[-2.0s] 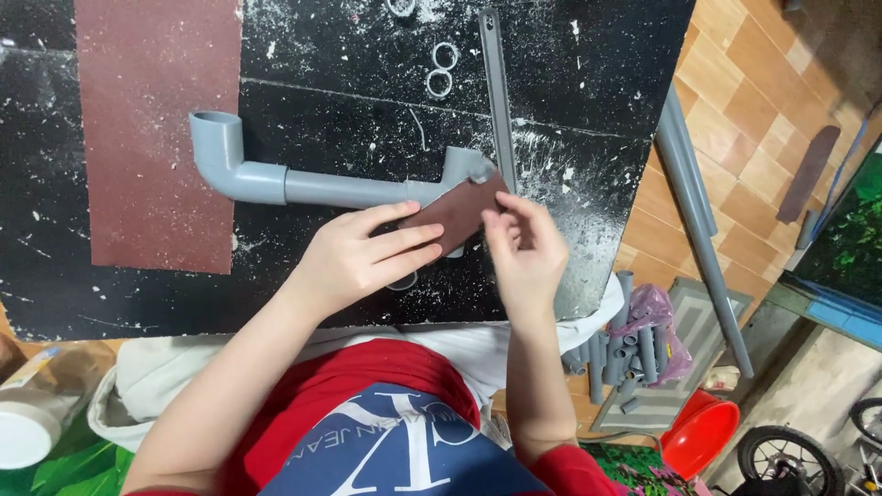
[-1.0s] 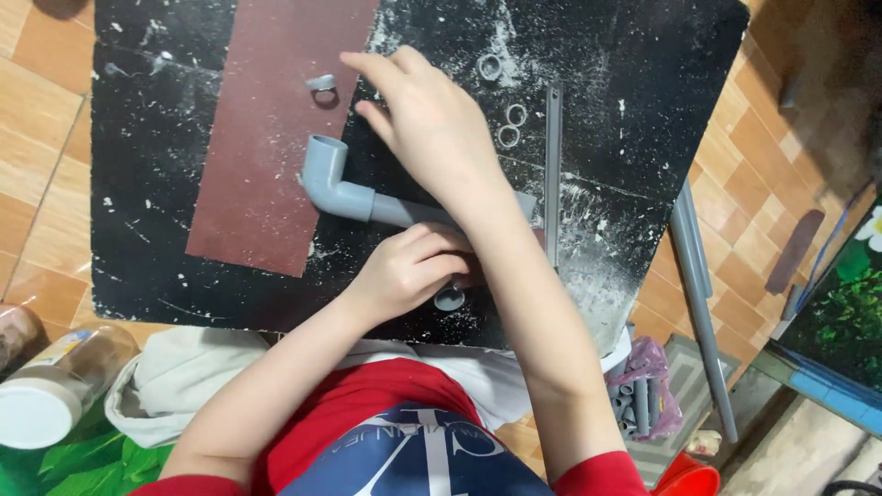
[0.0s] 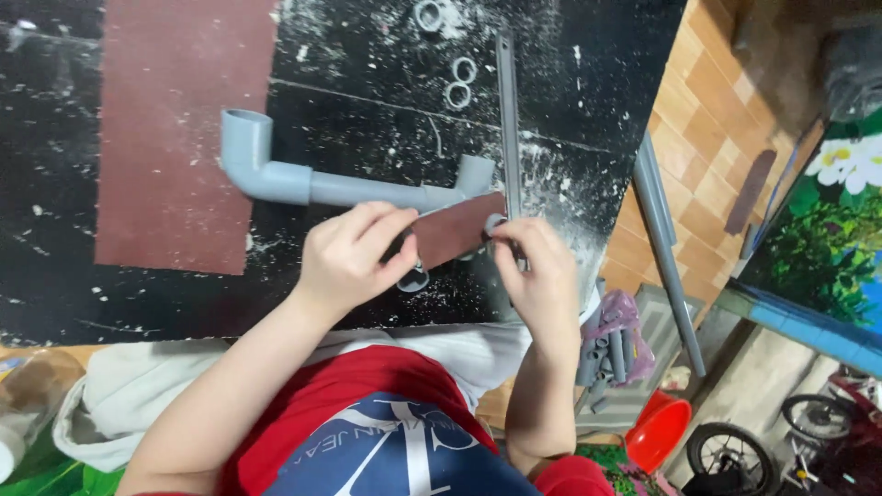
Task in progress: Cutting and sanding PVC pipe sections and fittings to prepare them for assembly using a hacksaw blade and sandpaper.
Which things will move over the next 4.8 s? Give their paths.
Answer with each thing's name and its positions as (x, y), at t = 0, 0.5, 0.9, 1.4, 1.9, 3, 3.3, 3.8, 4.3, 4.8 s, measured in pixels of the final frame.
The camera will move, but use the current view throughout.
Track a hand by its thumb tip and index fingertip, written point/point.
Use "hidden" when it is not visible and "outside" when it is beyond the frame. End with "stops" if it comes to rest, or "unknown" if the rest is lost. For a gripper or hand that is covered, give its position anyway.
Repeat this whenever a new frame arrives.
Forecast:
small grey PVC ring: (495, 225) (495, 231) (493, 240) (484, 242) (485, 243) (445, 282) (492, 335) (474, 250) (479, 245) (486, 238)
left hand: (415, 227)/(415, 217) (420, 249)/(434, 242) (422, 253)/(429, 248) (427, 251)/(435, 253) (429, 254)/(432, 260) (426, 252)/(430, 256) stops
right hand: (495, 238)/(486, 232) (484, 242)/(508, 217) (471, 250)/(487, 250) (469, 256)/(489, 239) (468, 258)/(487, 251) (454, 271)/(473, 281) (492, 332)/(503, 323) (474, 258)/(487, 245) (471, 247)/(475, 249) (473, 248)/(471, 247)

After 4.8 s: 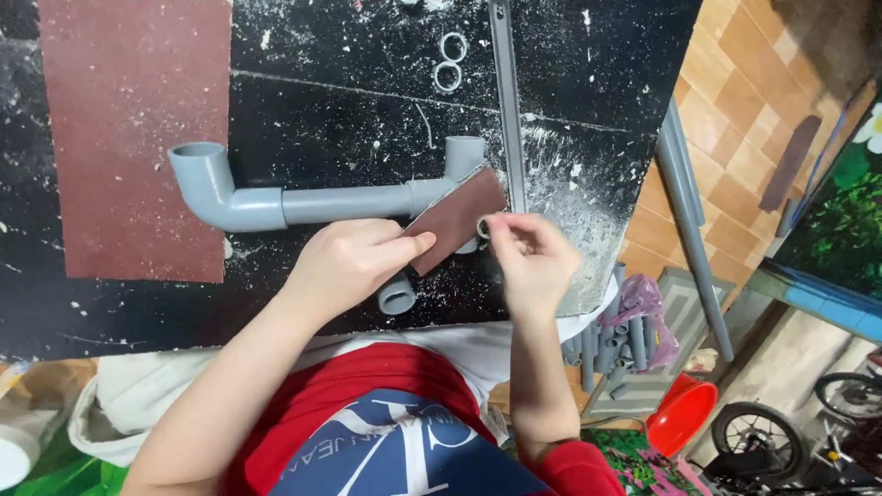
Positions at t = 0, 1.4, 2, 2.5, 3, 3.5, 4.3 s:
right hand: (472, 237)/(470, 236) (486, 223)/(507, 200) (461, 231)/(478, 220) (471, 235)/(493, 225) (467, 245)/(486, 230) (470, 241)/(481, 231) (493, 227)/(497, 223)

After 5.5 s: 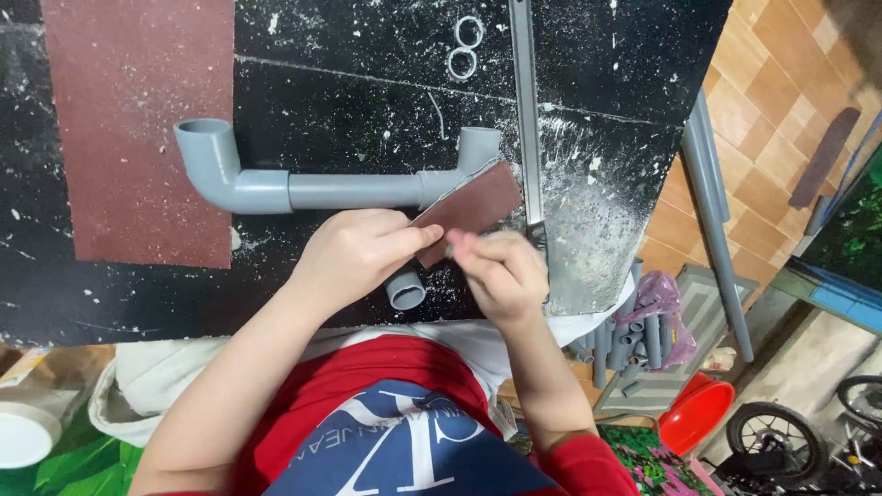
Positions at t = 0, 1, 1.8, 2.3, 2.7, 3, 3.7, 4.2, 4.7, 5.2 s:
small grey PVC ring: (453, 248) (488, 223) (500, 210) (510, 211) (496, 273) (504, 293) (480, 214) (482, 222) (490, 213) (468, 232)
right hand: (467, 232)/(474, 247) (478, 215)/(492, 241) (512, 207)/(513, 231) (509, 215)/(504, 240) (489, 255)/(511, 272) (483, 268)/(506, 270) (495, 213)/(493, 207) (470, 226)/(496, 219) (476, 219)/(497, 207) (469, 225)/(492, 218)

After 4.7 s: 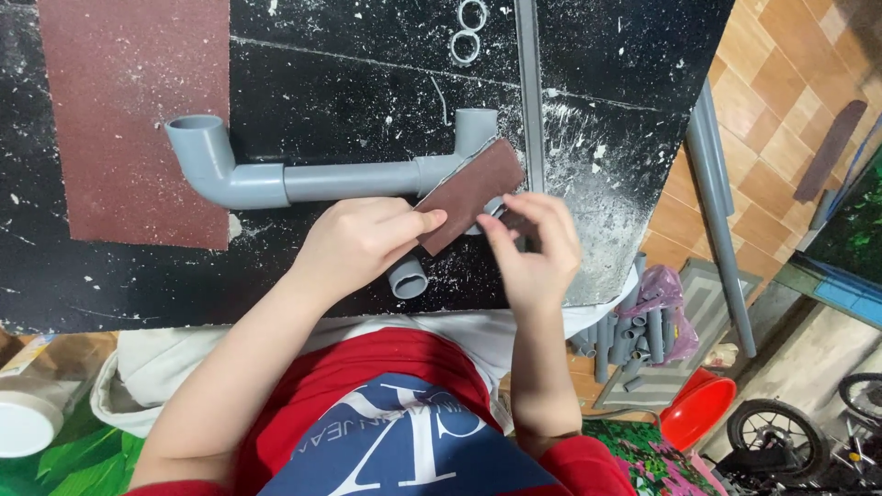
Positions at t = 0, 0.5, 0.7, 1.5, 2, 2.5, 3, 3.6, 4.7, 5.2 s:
folded brown sandpaper: (469, 194) (472, 196) (471, 195) (463, 195) (419, 187) (176, 86) (193, 104) (177, 87) (305, 84) outside
small grey PVC ring: (495, 208) (473, 228) (476, 223) (537, 223) (574, 229) hidden hidden hidden (533, 26) (490, 1)
left hand: (420, 226)/(436, 221) (420, 227)/(437, 223) (421, 225)/(437, 223) (414, 227)/(436, 220) (369, 232)/(388, 217) (175, 170)/(173, 141) (193, 176)/(170, 160) (179, 163)/(155, 146) (252, 150)/(281, 134) outside
right hand: (481, 214)/(502, 201) (474, 220)/(497, 212) (464, 226)/(490, 219) (530, 234)/(555, 216) (561, 240)/(590, 222) (552, 119)/(577, 83) outside outside (531, 44)/(539, 28) (512, 26)/outside

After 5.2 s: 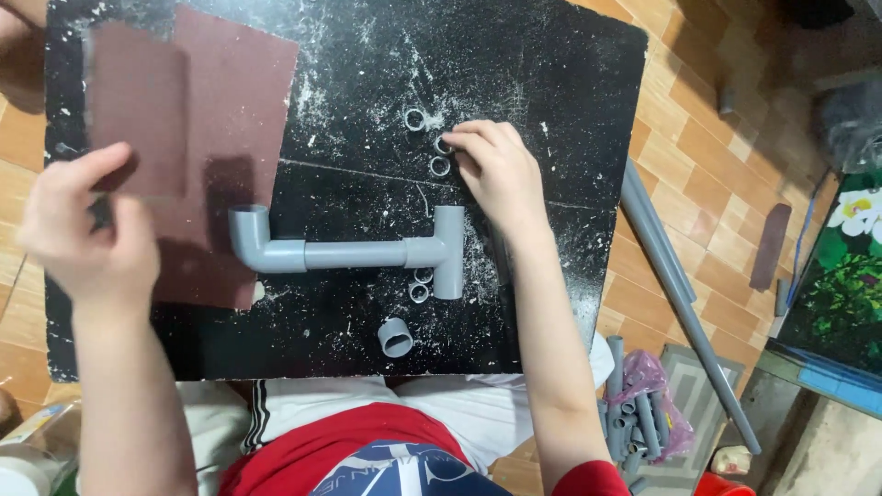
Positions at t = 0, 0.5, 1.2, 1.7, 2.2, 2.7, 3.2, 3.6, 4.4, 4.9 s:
folded brown sandpaper: (138, 113) (102, 189) (96, 188) (99, 191) stops
small grey PVC ring: (445, 143) (453, 142) (441, 162) (437, 166) (447, 167) (449, 163) (443, 163) (450, 165) (453, 156) (449, 157)
small grey PVC ring: (442, 146) (454, 143) (443, 163) (441, 166) (449, 166) (451, 162) (447, 168) (453, 162) stops
left hand: (129, 197)/(132, 157) (86, 248)/(76, 227) (89, 243)/(74, 225) (91, 244)/(75, 227) (92, 248)/(74, 227) (91, 249)/(74, 227) (92, 245)/(72, 226) (89, 246)/(72, 227) (94, 246)/(75, 228) (96, 249)/(77, 229)
right hand: (461, 156)/(449, 139) (463, 159)/(447, 134) (445, 178)/(441, 155) (440, 182)/(439, 156) (450, 181)/(447, 164) (448, 179)/(454, 160) (444, 190)/(445, 162) (457, 178)/(449, 158) (452, 172)/(451, 151) (444, 173)/(445, 145)

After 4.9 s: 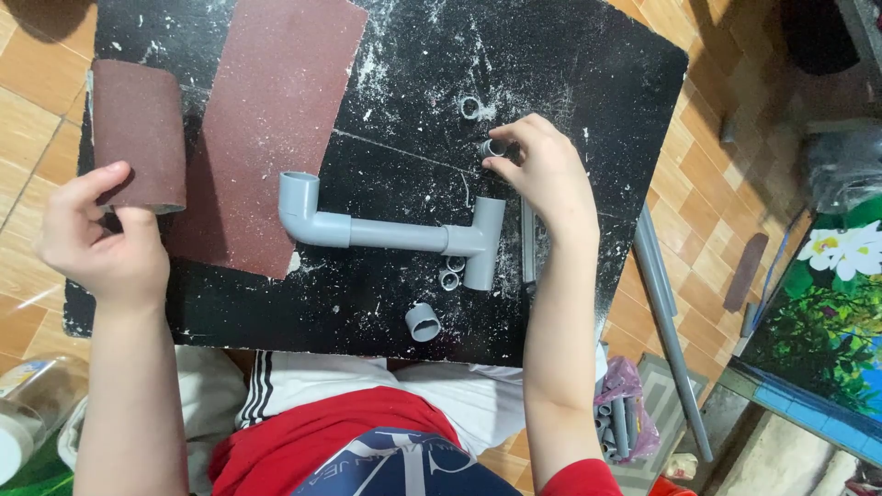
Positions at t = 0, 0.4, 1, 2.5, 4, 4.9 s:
small grey PVC ring: (498, 147) (495, 143) (476, 103) (505, 137) (513, 167) (511, 164)
small grey PVC ring: (492, 147) (491, 143) (471, 103) (501, 138) (508, 168) (506, 164)
small grey PVC ring: (488, 149) (488, 143) (467, 103) (497, 140) (503, 168) (502, 165)
small grey PVC ring: (470, 107) (470, 107) (470, 107) (495, 141) (498, 169) (497, 165)
right hand: (490, 163)/(495, 135) (492, 161)/(490, 131) (473, 119)/(474, 86) (497, 152)/(506, 122) (505, 183)/(513, 150) (504, 181)/(515, 147)

